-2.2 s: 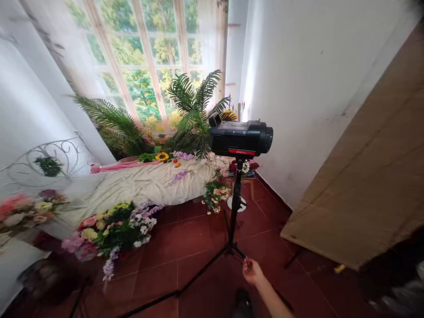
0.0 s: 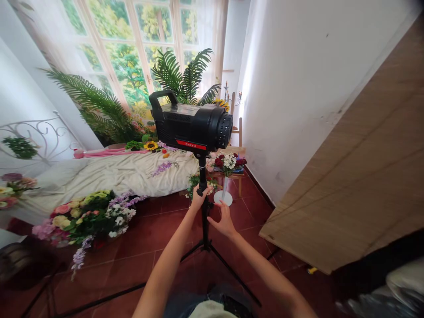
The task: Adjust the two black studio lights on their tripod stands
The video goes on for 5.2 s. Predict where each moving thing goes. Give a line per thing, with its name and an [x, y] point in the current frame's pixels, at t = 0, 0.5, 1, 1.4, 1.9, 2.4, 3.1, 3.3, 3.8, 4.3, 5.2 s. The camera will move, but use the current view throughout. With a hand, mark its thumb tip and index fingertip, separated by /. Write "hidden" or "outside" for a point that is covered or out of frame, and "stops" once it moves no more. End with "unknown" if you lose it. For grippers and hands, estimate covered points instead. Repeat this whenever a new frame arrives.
black ZHEYU studio light with red stripe: [193, 127] [194, 126] [194, 120] [190, 54] [191, 74] [190, 76] stops
left hand: [212, 187]/[209, 186] [210, 193]/[208, 189] [209, 193]/[207, 195] stops
right hand: [211, 216]/[214, 204] [196, 193]/[201, 178] [193, 182]/[198, 180] [190, 162]/[196, 160] [191, 166]/[197, 165] [200, 179]/[203, 173] [208, 205]/[210, 212] [205, 210]/[206, 214] [213, 199]/[208, 213] [209, 207]/[211, 207] unknown

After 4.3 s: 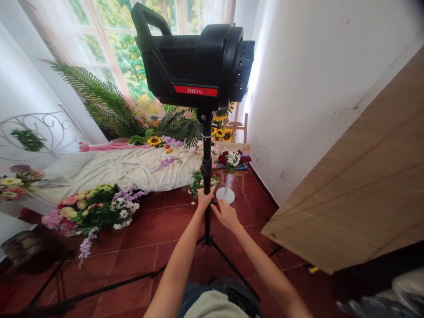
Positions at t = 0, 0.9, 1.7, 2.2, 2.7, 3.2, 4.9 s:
black ZHEYU studio light with red stripe: [195, 68] [197, 70] [197, 71] [197, 69] [198, 70] [209, 76] hidden
left hand: [214, 189]/[212, 195] [214, 189]/[212, 195] [214, 189]/[212, 195] [214, 189]/[212, 195] [214, 189]/[212, 195] [213, 190]/[212, 192] outside

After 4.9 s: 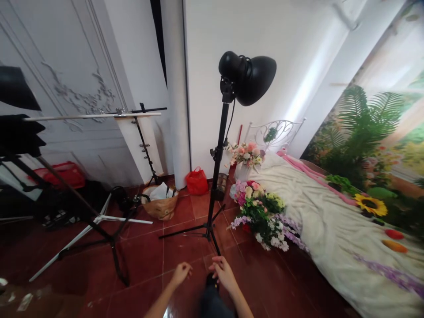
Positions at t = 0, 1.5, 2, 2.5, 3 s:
left hand: [195, 264]/[191, 269] [224, 158]/[222, 159] stops

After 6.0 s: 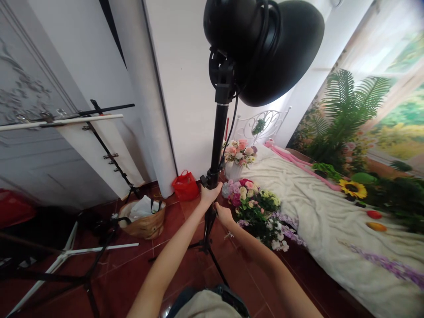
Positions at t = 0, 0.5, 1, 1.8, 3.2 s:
black dome reflector lamp on tripod: [261, 48] [261, 49] [262, 46] [230, 138] [236, 139]
left hand: [221, 182]/[219, 185] [221, 183]/[219, 184] [223, 183]/[219, 184] [218, 204]/[214, 205] [213, 208]/[211, 208]
right hand: [218, 211]/[215, 204] [217, 209]/[217, 210] [207, 218]/[212, 209] [214, 221]/[216, 204] [217, 205]/[217, 212]

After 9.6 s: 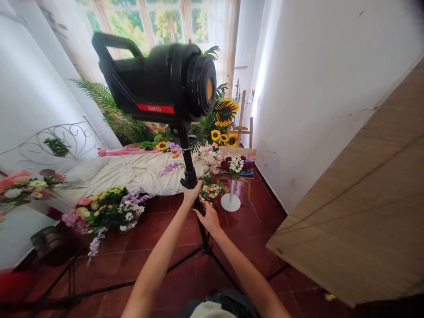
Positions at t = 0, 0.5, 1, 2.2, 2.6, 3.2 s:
black ZHEYU studio light with red stripe: [161, 86] [171, 133] [174, 136] [179, 135] stops
left hand: [201, 181]/[199, 184] [203, 195]/[200, 199] [204, 197]/[201, 200] stops
right hand: [197, 211]/[199, 202] [200, 213]/[200, 203] [202, 214]/[205, 208] [204, 214]/[205, 220] stops

